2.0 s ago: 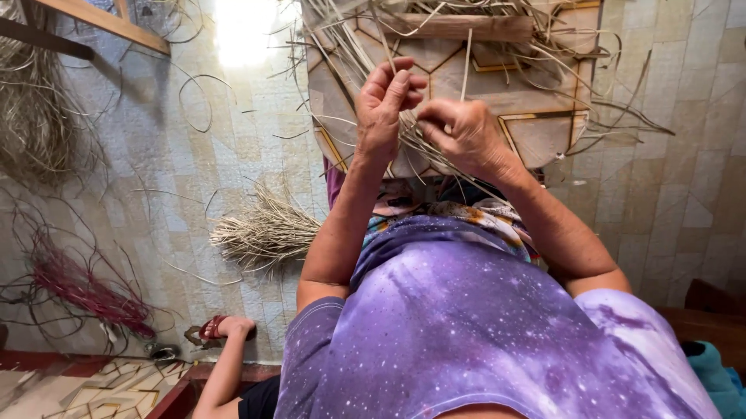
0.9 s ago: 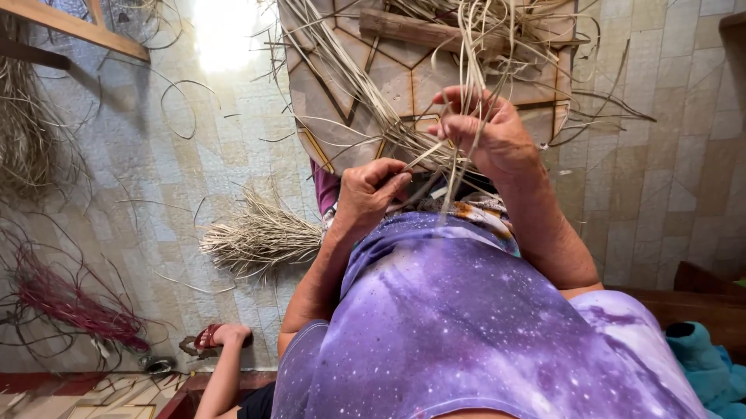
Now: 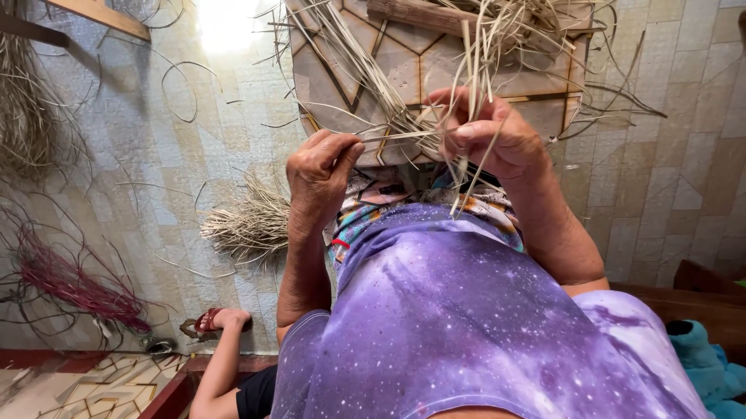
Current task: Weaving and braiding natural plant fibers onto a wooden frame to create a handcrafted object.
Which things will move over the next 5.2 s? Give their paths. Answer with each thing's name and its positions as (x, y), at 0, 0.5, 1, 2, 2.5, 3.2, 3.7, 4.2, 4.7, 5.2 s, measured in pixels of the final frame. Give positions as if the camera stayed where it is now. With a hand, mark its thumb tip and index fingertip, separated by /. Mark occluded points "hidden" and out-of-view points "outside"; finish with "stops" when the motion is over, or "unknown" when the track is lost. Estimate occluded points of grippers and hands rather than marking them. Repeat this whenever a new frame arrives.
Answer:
flat wooden stick: (441, 17) (441, 17) (441, 17) (441, 17) (441, 17) (445, 23) outside (350, 68) (378, 202) (420, 158)
tangled bunch of pale fiber strips: (484, 58) (513, 41) (537, 26) stops
long pale fiber strip: (402, 136) (222, 189) (391, 116) (627, 93) (620, 94) (538, 92) (505, 97) (501, 107) (560, 165) (438, 138)
left hand: (361, 141)/(361, 145) (130, 177)/(141, 189) (367, 138)/(364, 131) unknown

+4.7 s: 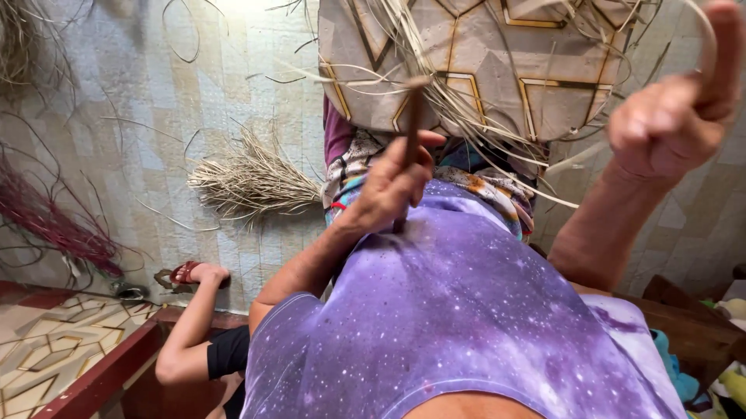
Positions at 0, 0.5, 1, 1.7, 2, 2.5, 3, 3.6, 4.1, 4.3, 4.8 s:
flat wooden stick: (409, 154) (453, 120) (457, 108) (436, 101) (383, 82) (482, 107) (340, 70) (444, 63) (444, 101) (407, 74) (463, 109)
long pale fiber strip: (594, 149) (471, 104) (457, 100) (475, 104) (494, 100) (472, 96) (594, 119) (451, 51) (492, 99) (535, 37) (454, 109)
left hand: (423, 167)/(439, 141) (471, 128)/(460, 128) (473, 113)/(463, 127) (438, 79)/(440, 116) (376, 66)/(388, 102) (494, 114)/(481, 123) (328, 60)/(338, 102) (457, 67)/(448, 60) (448, 87)/(446, 72) (419, 87)/(407, 62) (483, 122)/(468, 123)
right hand: (667, 113)/(726, 15) (484, 116)/(478, 115) (478, 117)/(475, 135) (511, 111)/(511, 116) (609, 112)/(606, 121) (505, 125)/(493, 112) (642, 87)/(623, 93) (484, 128)/(474, 119) (528, 112)/(509, 120) (551, 99)/(542, 107) (490, 108)/(485, 102)

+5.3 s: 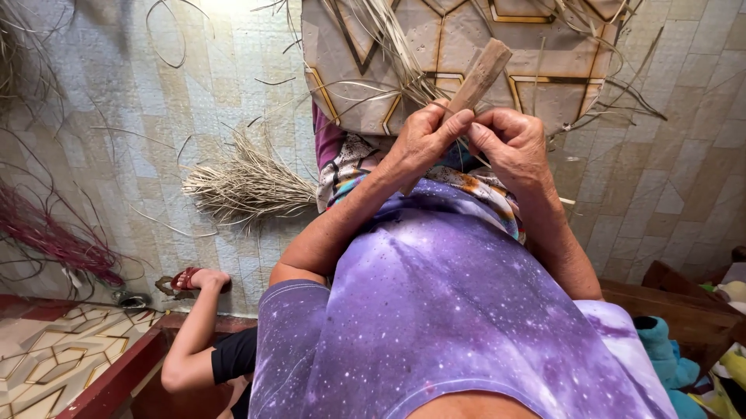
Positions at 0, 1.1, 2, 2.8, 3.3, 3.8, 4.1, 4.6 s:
flat wooden stick: (455, 114) (408, 92) (466, 103) (437, 89) (485, 113) (412, 73) (472, 92) (293, 54)
long pale fiber strip: (464, 135) (620, 137) (472, 126) (617, 100) (482, 123) (631, 120) (489, 98) (411, 57)
left hand: (467, 109)/(457, 130) (422, 103)/(414, 110) (477, 99)/(469, 118) (441, 110)/(440, 122) (495, 121)/(482, 138) (432, 89)/(425, 92) (485, 94)/(473, 113) (278, 11)/(308, 31)
right hand: (464, 125)/(463, 133) (705, 102)/(619, 78) (478, 116)/(476, 121) (690, 113)/(710, 99) (498, 121)/(495, 129) (697, 63)/(681, 59) (507, 101)/(505, 90) (549, 118)/(548, 120)

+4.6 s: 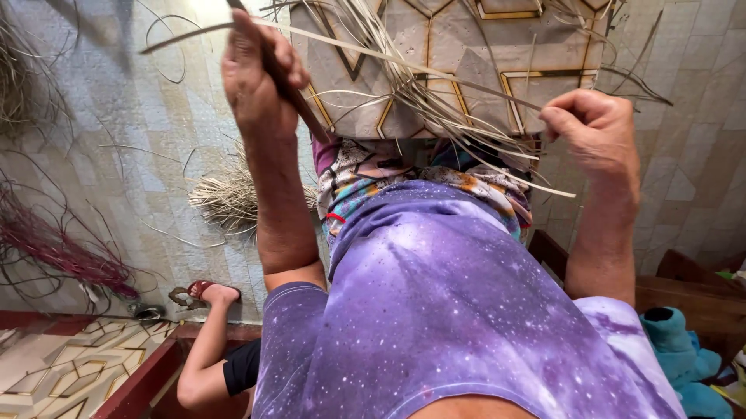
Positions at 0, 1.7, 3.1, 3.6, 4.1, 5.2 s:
flat wooden stick: (275, 68) (380, 85) (456, 110) (346, 78) (471, 98) hidden
long pale fiber strip: (396, 61) (646, 44) (481, 118) (513, 96) (465, 107) outside
left hand: (257, 27)/(289, 44) (395, 95)/(394, 104) (471, 100)/(462, 125) (352, 85)/(364, 106) (482, 114)/(463, 125) unknown
right hand: (538, 113)/(537, 115) (728, 85)/(702, 96) (490, 109)/(490, 114) (694, 102)/(693, 107) (494, 127)/(480, 116) outside/(729, 115)

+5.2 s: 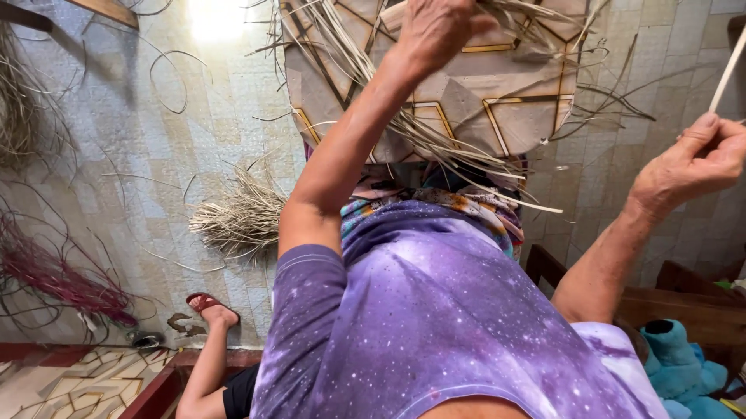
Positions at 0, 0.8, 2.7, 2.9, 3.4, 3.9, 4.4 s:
long pale fiber strip: (725, 76) (408, 105) (493, 61) (451, 92) (446, 110) (455, 117) (407, 108)
right hand: (713, 116)/(697, 131) (455, 181)/(458, 179) (480, 129)/(481, 127) (439, 132)/(440, 129) (567, 85)/(583, 87) (498, 95)/(506, 93) (464, 80)/(469, 81)

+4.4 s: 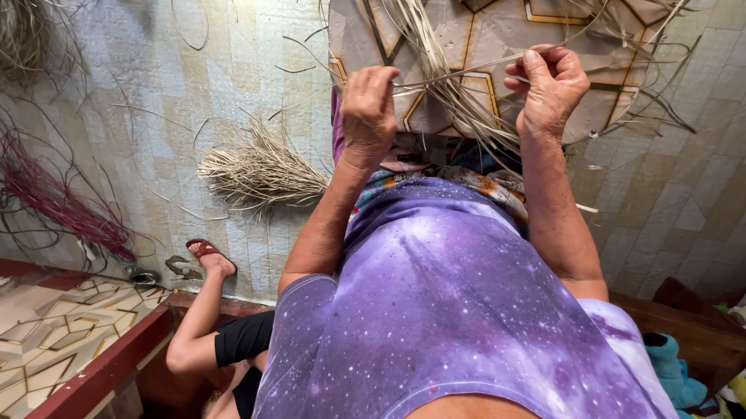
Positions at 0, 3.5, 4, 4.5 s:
long pale fiber strip: (460, 72) (491, 60) (456, 65) (462, 53)
left hand: (388, 80)/(392, 69) (437, 84)/(429, 89) (421, 81)/(416, 85) (415, 86)/(414, 92)

